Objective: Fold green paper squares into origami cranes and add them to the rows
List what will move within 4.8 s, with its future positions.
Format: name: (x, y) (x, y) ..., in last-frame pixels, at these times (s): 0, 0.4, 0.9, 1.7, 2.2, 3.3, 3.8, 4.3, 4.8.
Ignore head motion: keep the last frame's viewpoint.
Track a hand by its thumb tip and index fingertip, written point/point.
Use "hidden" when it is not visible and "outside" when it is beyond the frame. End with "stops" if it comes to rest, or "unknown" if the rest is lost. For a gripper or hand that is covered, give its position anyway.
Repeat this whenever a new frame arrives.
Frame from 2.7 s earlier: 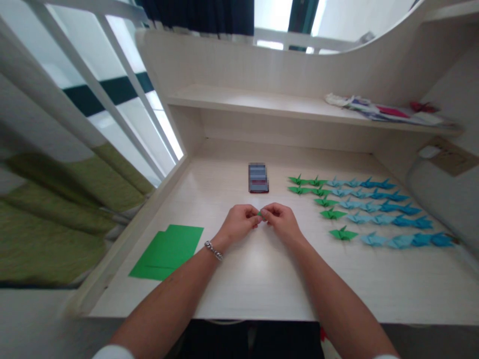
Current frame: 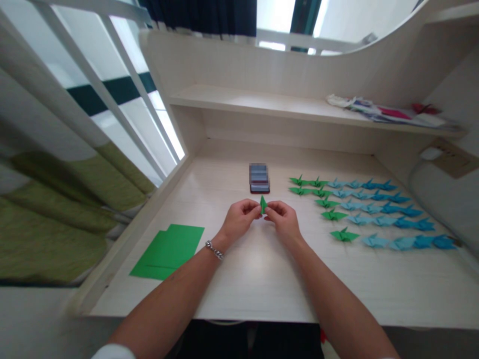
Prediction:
green origami crane: (263, 205) (263, 205) (263, 212) (265, 220) (261, 209) (263, 207) (263, 205) (263, 204) (261, 208)
left hand: (263, 209)/(262, 209) (263, 209)/(261, 208) (265, 211)/(261, 209) (268, 218)/(261, 210) (262, 211)/(256, 203) (265, 213)/(264, 207) (265, 215)/(263, 203) (264, 213)/(261, 201) (262, 208)/(264, 207)
right hand: (266, 209)/(265, 207) (263, 211)/(264, 208) (265, 208)/(266, 207) (266, 210)/(266, 211) (259, 216)/(261, 217) (264, 210)/(265, 210) (266, 208)/(266, 203) (266, 208)/(267, 201) (266, 208)/(264, 206)

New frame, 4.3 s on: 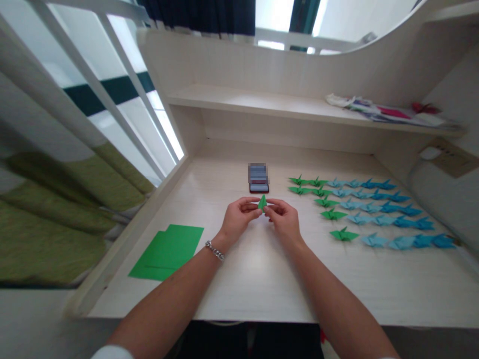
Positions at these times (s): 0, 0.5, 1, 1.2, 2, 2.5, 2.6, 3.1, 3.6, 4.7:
green origami crane: (263, 204) (261, 208) (262, 211) (262, 216) (262, 219) (263, 217) (263, 215) (262, 212) stops
left hand: (264, 213)/(261, 201) (261, 208)/(263, 207) (263, 211)/(266, 209) (263, 212)/(266, 210) (264, 218)/(266, 215) (264, 217)/(265, 216) (264, 216)/(265, 216) (263, 211)/(264, 211) (263, 213)/(263, 210) (264, 208)/(261, 207)
right hand: (265, 208)/(266, 201) (266, 208)/(263, 207) (266, 212)/(264, 208) (265, 211)/(265, 207) (264, 217)/(267, 215) (265, 215)/(266, 215) (266, 214)/(266, 215) (267, 213)/(264, 213) stops

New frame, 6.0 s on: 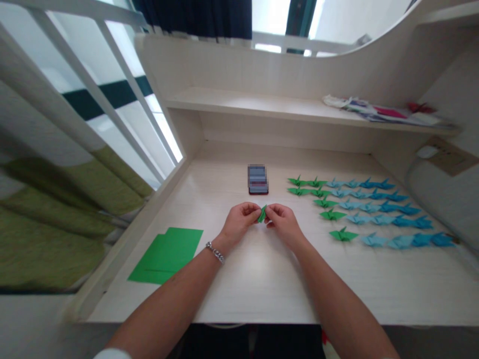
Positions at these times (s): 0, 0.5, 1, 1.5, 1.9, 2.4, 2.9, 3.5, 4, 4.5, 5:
green origami crane: (263, 214) (262, 213) (262, 209) (263, 209) (263, 212) (262, 214) (261, 215) (265, 211) (265, 207) (264, 208) (262, 202)
left hand: (264, 212)/(261, 212) (261, 209)/(259, 212) (259, 207)/(253, 206) (262, 212)/(261, 204) (262, 211)/(261, 209) (261, 213)/(259, 208) (263, 213)/(260, 221) (261, 209)/(260, 216) (259, 207)/(259, 212) (258, 207)/(257, 213) (255, 204)/(253, 209)
right hand: (266, 209)/(265, 214) (265, 212)/(262, 213) (268, 208)/(267, 208) (268, 211)/(267, 201) (265, 212)/(265, 210) (264, 214)/(263, 219) (263, 211)/(264, 218) (269, 206)/(272, 214) (272, 204)/(271, 211) (271, 204)/(271, 213) (283, 196)/(280, 209)

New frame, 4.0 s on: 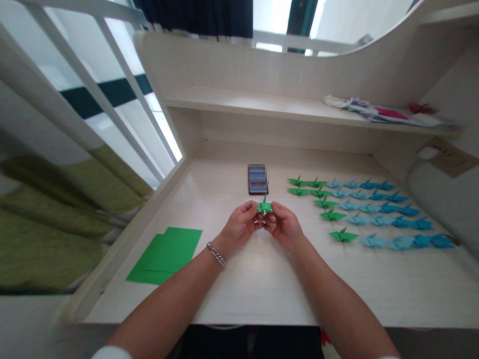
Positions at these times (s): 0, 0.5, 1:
right hand: (271, 204)/(271, 211) (271, 205)/(271, 214) (283, 197)/(280, 210)

